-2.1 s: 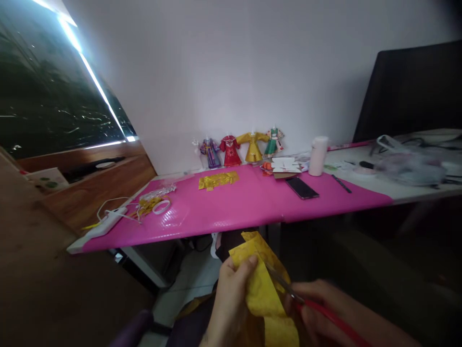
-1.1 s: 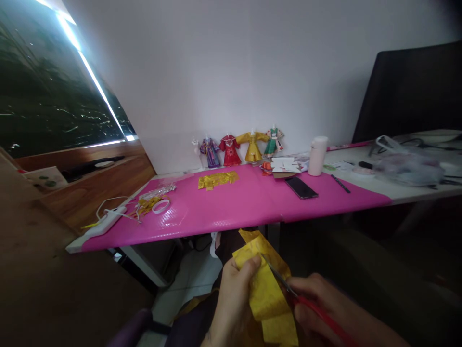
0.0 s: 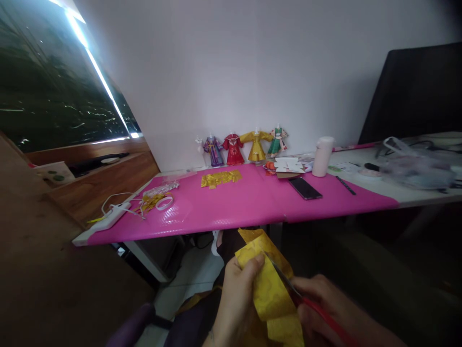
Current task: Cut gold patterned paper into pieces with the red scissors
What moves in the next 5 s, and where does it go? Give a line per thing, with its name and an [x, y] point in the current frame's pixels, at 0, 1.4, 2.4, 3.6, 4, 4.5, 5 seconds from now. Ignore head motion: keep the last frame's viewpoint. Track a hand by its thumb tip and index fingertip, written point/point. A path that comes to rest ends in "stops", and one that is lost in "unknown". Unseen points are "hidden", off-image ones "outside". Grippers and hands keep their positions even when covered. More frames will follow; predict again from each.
right hand: [288, 315]/[293, 325] [295, 310]/[294, 327] [293, 313]/[296, 320] [292, 314]/[295, 324] [300, 317]/[302, 334] [299, 323]/[295, 329] [294, 324]/[299, 328]

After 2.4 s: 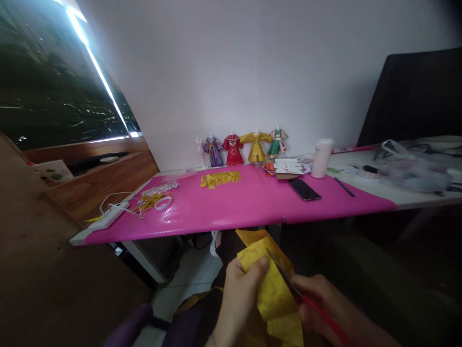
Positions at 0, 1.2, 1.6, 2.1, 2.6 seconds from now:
left hand: [269, 257]/[270, 259] [268, 261]/[266, 259] [264, 259]/[260, 260] [265, 258]/[262, 261] [266, 260]/[263, 263]
right hand: [292, 313]/[295, 321] [291, 314]/[295, 325] [300, 317]/[301, 334] [299, 323]/[294, 329] [294, 325]/[299, 329]

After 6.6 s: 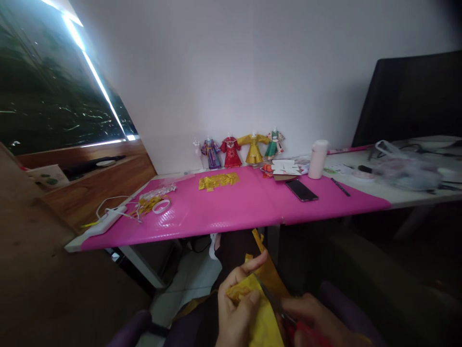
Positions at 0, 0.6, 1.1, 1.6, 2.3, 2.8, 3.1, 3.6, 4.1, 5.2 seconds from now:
red scissors: hidden hidden [289, 320] [316, 308] [322, 292] [317, 285] [327, 270] [318, 266] [313, 265] [307, 285]
gold patterned paper piece: [260, 313] [259, 310] [260, 310] [248, 297] [281, 287] [286, 279] [288, 277] [261, 284] [265, 275] [272, 279]
large gold patterned paper sheet: [273, 282] [273, 280] [274, 280] [277, 301] [289, 327] [294, 330] [299, 326] [292, 322] [290, 320] [284, 324]
left hand: [259, 291]/[249, 304] [258, 289]/[248, 298] [259, 292]/[248, 297] [252, 275]/[247, 276] [290, 307]/[300, 307] [297, 303]/[295, 274] [292, 317]/[285, 292] [244, 293]/[246, 289] unknown

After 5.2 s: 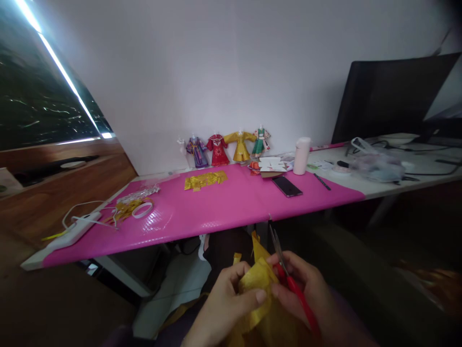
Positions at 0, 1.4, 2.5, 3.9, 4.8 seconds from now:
red scissors: [292, 282] [299, 298] [298, 297] [298, 298] [298, 302]
gold patterned paper piece: [258, 280] [237, 264] [243, 269] stops
large gold patterned paper sheet: [271, 326] [257, 319] [262, 319] [261, 323] [259, 323]
left hand: [266, 295]/[258, 290] [248, 256]/[247, 250] [256, 265]/[257, 262] [255, 266]/[257, 263] [256, 268]/[253, 271]
right hand: [265, 290]/[269, 269] [286, 323]/[279, 313] [282, 312]/[279, 311] [286, 323]/[281, 317] [284, 326]/[285, 322]

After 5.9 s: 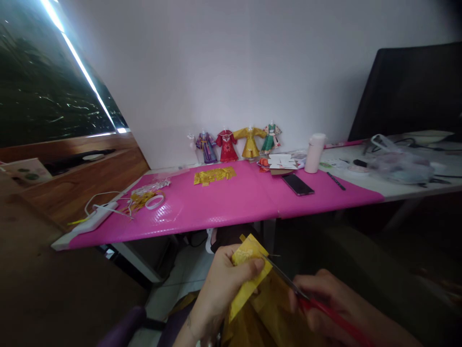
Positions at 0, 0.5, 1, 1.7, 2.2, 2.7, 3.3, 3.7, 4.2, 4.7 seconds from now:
gold patterned paper piece: [250, 265] [252, 267] [257, 271] [259, 273] [259, 273] [258, 273] [258, 286] [258, 289] [264, 298] [265, 299]
large gold patterned paper sheet: [267, 316] [270, 318] [274, 321] [274, 321] [274, 322] [273, 321] [277, 322] [277, 324] [281, 329] [281, 330]
left hand: [265, 262]/[261, 267] [265, 265]/[262, 270] [272, 269]/[271, 274] [273, 273]/[274, 277] [273, 273]/[270, 276] [273, 272]/[271, 277] [266, 270]/[261, 271] [265, 264]/[254, 275] [270, 273]/[260, 282] [271, 274]/[265, 282]
right hand: [302, 320]/[296, 323] [300, 322]/[294, 320] [295, 331]/[295, 320] [311, 322]/[296, 319] [293, 317]/[299, 321] [296, 316]/[296, 321] [290, 320]/[292, 319] [291, 322]/[290, 320] [284, 322]/[292, 323] [287, 317]/[293, 323]

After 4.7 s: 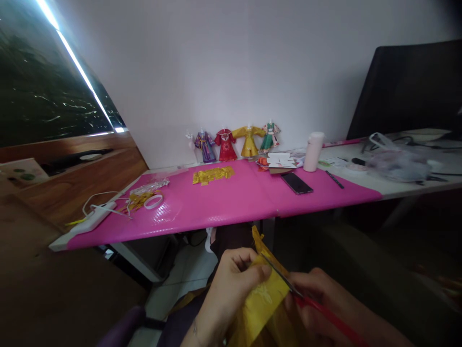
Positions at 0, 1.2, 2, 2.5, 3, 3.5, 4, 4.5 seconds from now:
red scissors: [302, 299] [301, 295] [299, 298] [298, 295] [290, 282] [283, 272] [294, 270] [271, 260]
gold patterned paper piece: [264, 297] [263, 292] [264, 289] [264, 289] [223, 267] [189, 290] [206, 286] [240, 262]
large gold patterned paper sheet: [280, 328] [278, 322] [276, 316] [275, 314] [237, 297] stops
left hand: [270, 272]/[264, 280] [267, 268]/[257, 272] [267, 271]/[253, 274] [265, 269]/[254, 272] [219, 250]/[219, 254] [192, 269]/[190, 277] [208, 260]/[204, 267] [243, 267]/[237, 259]
right hand: [286, 315]/[292, 320] [293, 311]/[296, 320] [300, 311]/[287, 320] [290, 309]/[289, 324] unknown

